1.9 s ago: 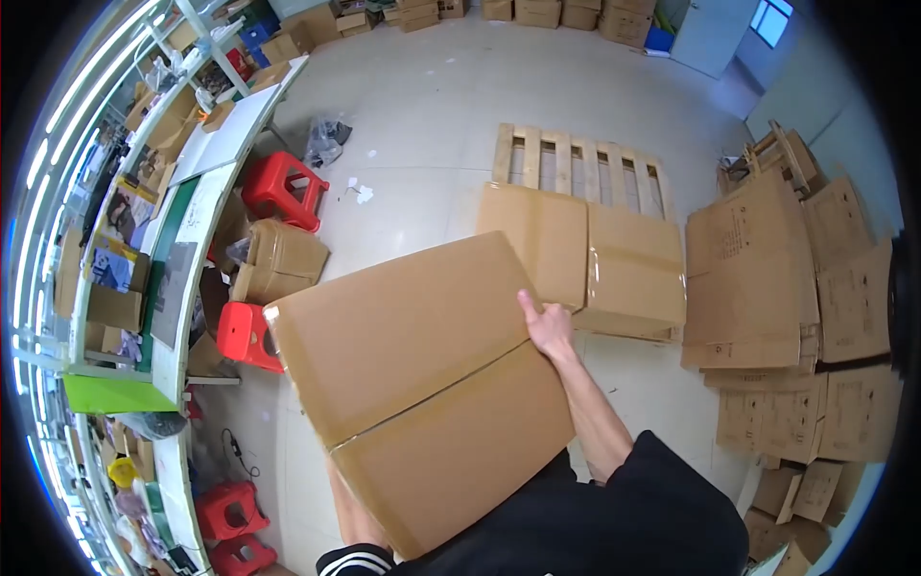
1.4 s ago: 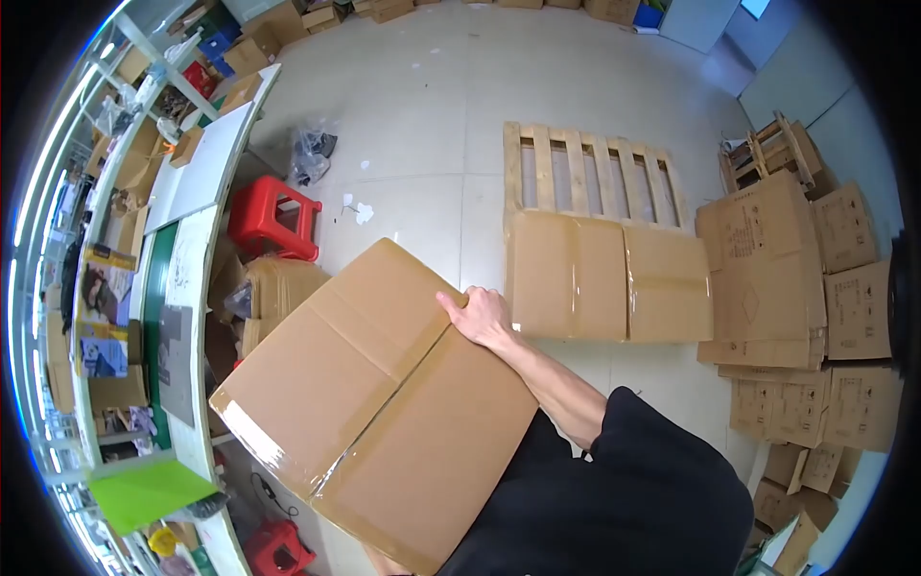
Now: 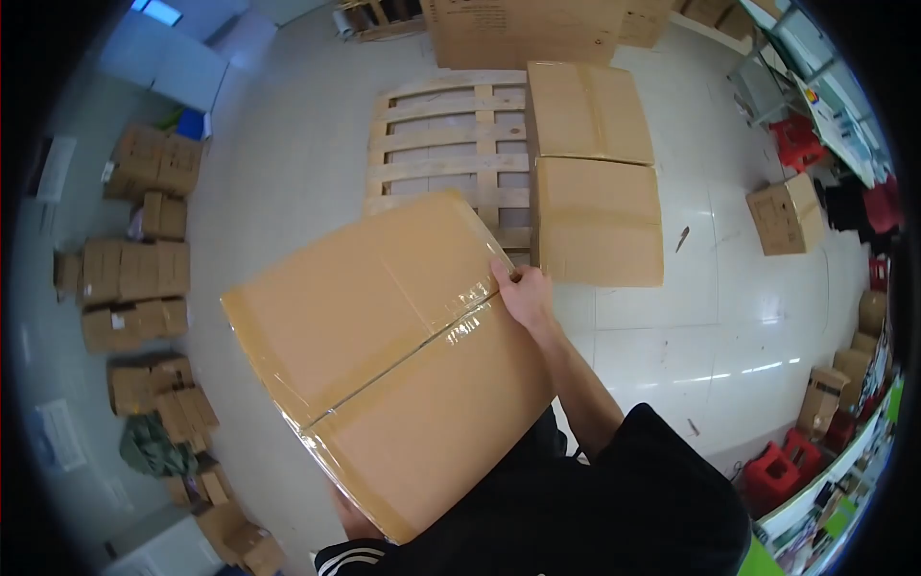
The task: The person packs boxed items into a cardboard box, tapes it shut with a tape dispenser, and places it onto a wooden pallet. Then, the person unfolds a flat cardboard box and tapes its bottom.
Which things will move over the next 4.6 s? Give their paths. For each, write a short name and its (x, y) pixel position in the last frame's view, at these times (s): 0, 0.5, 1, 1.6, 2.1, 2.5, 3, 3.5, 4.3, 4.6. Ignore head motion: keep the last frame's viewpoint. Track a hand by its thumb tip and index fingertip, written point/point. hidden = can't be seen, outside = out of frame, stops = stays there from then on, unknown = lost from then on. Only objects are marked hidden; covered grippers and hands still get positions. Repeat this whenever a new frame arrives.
sealed brown cardboard box: (396, 360) (375, 272) (339, 255) (356, 266) (430, 251) (471, 249) (471, 237) stops
right hand: (493, 263)/(511, 281) (491, 229)/(506, 258) (426, 238)/(437, 270) (438, 229)/(449, 252) (463, 267)/(488, 258) (476, 287)/(497, 268) (369, 392)/(380, 395) (413, 378)/(416, 381) (494, 369)/(490, 371) (532, 302)/(533, 306)

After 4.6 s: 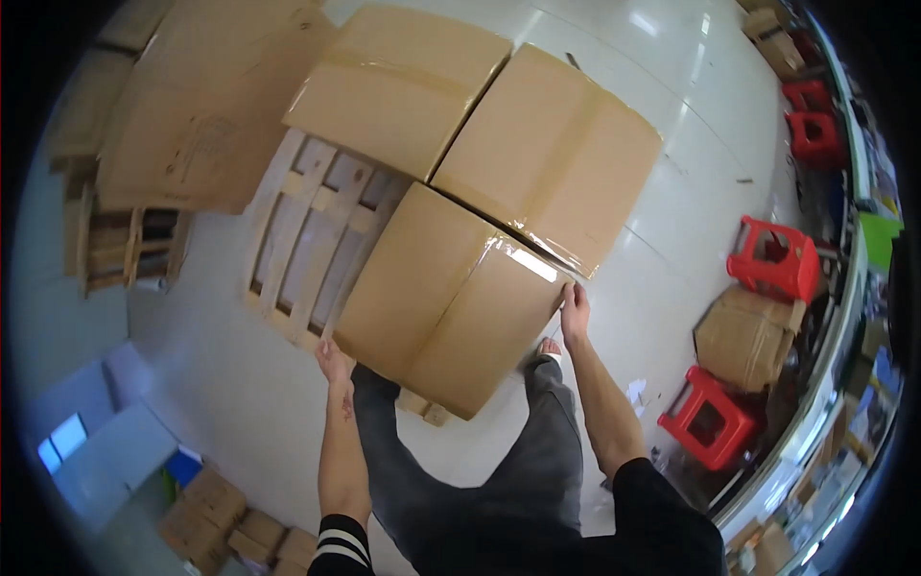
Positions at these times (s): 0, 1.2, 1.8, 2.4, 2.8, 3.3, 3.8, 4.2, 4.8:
sealed brown cardboard box: (453, 298) (476, 302) (453, 306) stops
left hand: (334, 344)/(338, 343) (343, 344)/(356, 329) (468, 377)/(462, 377) (483, 384)/(482, 380) (475, 433)/(482, 433) (590, 555)/(596, 538) unknown
right hand: (568, 285)/(568, 282) (609, 296)/(603, 298) (606, 291)/(608, 285) (636, 390)/(637, 394) (622, 329)/(626, 333) (652, 418)/(656, 416) (709, 437)/(707, 442) (782, 352)/(775, 362) (837, 172)/(833, 180)

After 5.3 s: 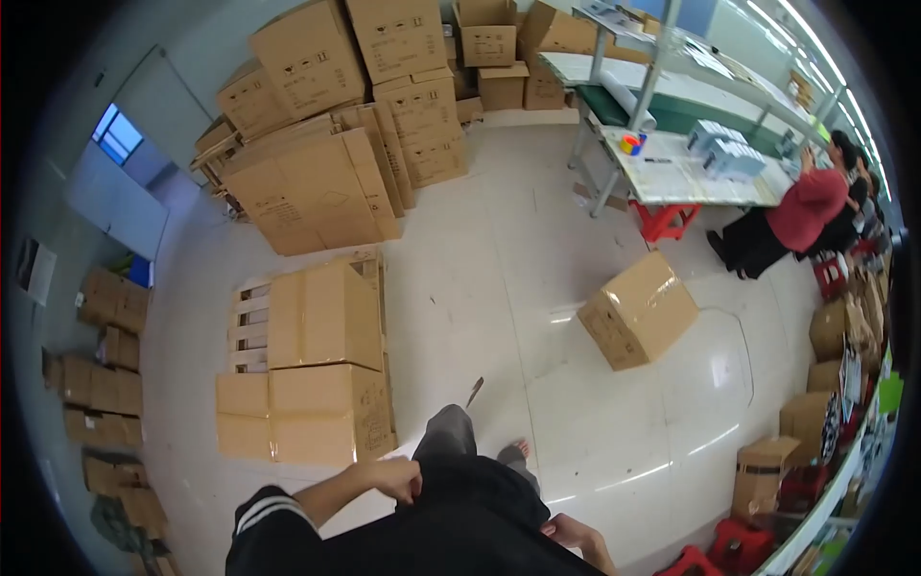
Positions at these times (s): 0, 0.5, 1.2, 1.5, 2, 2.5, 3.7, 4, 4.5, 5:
foldable printed cardboard box: (305, 194) (305, 194) (305, 194) (305, 194) (297, 204) (311, 185) (511, 226) (513, 228) (491, 254) (497, 253)
left hand: (408, 505)/(414, 496) (413, 384)/(414, 380) (448, 242)/(448, 248) (406, 230)/(405, 238) (359, 300)/(363, 302) (307, 196)/(313, 204) (498, 198)/(497, 198) (500, 180)/(499, 184) (477, 203)/(473, 203) (476, 203)/(477, 203)
right hand: (542, 543)/(540, 541) (561, 400)/(556, 399) (548, 205)/(544, 209) (421, 166)/(420, 164) (329, 177)/(336, 172) (367, 156)/(375, 154) (508, 236)/(516, 234) (503, 221)/(512, 226) (472, 233)/(481, 244) (477, 233)/(487, 246)

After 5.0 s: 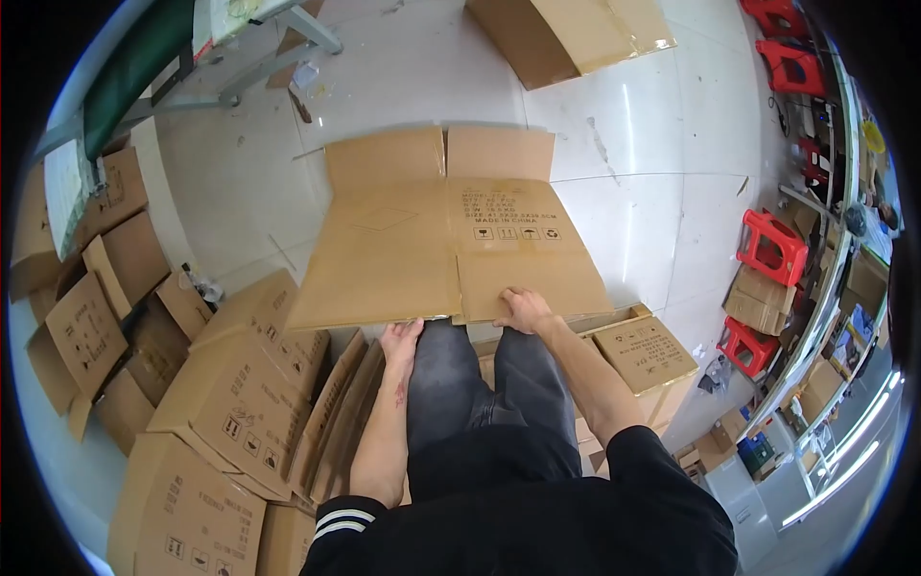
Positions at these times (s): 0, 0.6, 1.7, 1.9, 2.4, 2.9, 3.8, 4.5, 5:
foldable printed cardboard box: (449, 238) (444, 214) (389, 191) (369, 203) (409, 188) (388, 193) (407, 209) (409, 203) (414, 198)
blue and orange tape dispenser: outside outside outside outside outside outside outside outside (414, 175)
left hand: (420, 321)/(407, 311) (433, 293)/(402, 278) (333, 271)/(327, 247) (312, 339)/(296, 301) (296, 308)/(270, 271) (414, 240)/(366, 216) (425, 315)/(387, 292) (403, 231)/(368, 216) (405, 238)/(374, 214)
right hand: (495, 322)/(503, 295) (493, 286)/(500, 271) (549, 126)/(564, 132) (579, 89)/(599, 93) (566, 202)/(579, 157) (424, 230)/(440, 202) (426, 175)/(426, 169) outside (434, 185)/(419, 139)

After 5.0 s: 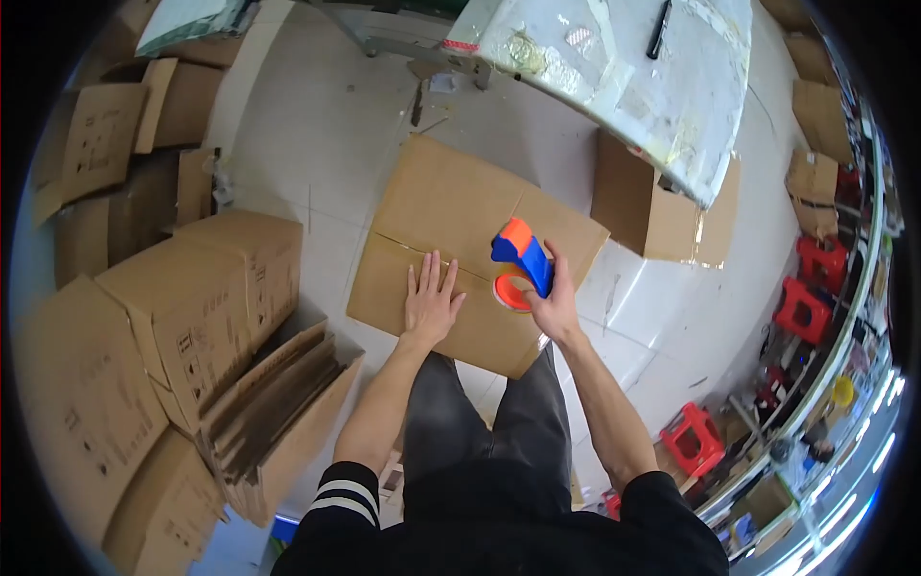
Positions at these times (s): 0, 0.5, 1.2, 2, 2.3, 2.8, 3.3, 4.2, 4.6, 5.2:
foldable printed cardboard box: (472, 256) (477, 258) (477, 258) (477, 258) (477, 258) (477, 258) (479, 263) (484, 269) (469, 260) (526, 280)
blue and orange tape dispenser: (521, 266) (505, 296) (496, 296) (495, 306) (493, 306) (491, 303) (494, 302) (617, 346) (640, 349) (602, 316)
left hand: (462, 294)/(452, 259) (460, 256)/(467, 250) (284, 201)/(287, 204) (360, 219)/(352, 208) (389, 229)/(384, 217) (371, 222)/(369, 226) (383, 202)/(390, 208) (387, 197)/(376, 209) (395, 195)/(376, 205) (591, 361)/(604, 338)
right hand: (530, 284)/(542, 243) (516, 306)/(525, 289) (519, 308)/(518, 287) (510, 317)/(514, 298) (502, 318)/(516, 299) (504, 316)/(514, 297) (509, 311)/(514, 292) (628, 356)/(632, 341) (646, 357)/(650, 343) (600, 312)/(604, 307)

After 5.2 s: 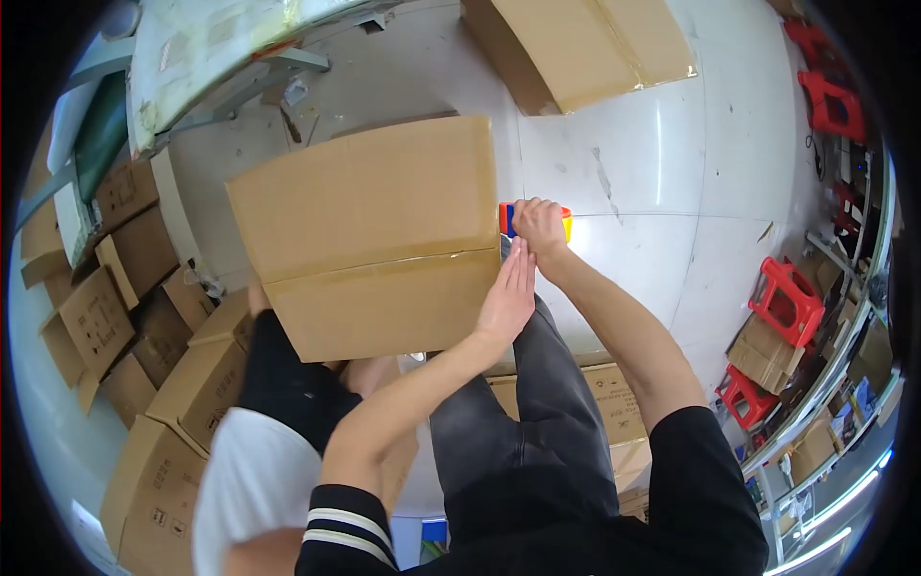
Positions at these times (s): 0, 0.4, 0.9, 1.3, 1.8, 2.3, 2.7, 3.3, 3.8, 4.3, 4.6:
foldable printed cardboard box: (374, 242) (348, 242) (312, 252) (316, 253) (333, 186) (367, 194) (379, 241) (374, 287) (364, 290) (386, 248) (371, 272)
blue and orange tape dispenser: (532, 222) (520, 219) (510, 213) (397, 243) (349, 174) (476, 261) (475, 309) (471, 351) (499, 383) (480, 318) (453, 361)
left hand: (518, 290)/(521, 254) (460, 256)/(459, 228) (471, 286)/(470, 284) (242, 273)/(253, 279) (363, 310)/(360, 309) (314, 287)/(286, 273) (334, 334)/(309, 319) (355, 380)/(330, 357) (340, 399)/(306, 372) (344, 340)/(315, 318) (342, 362)/(331, 347)
right hand: (528, 219)/(531, 210) (497, 219)/(500, 208) (513, 232)/(514, 216) (400, 264)/(399, 248) (354, 199)/(365, 161) (478, 281)/(478, 257) (477, 330)/(485, 289) (473, 371)/(479, 338) (493, 404)/(506, 365) (482, 341)/(489, 305) (459, 374)/(462, 346)

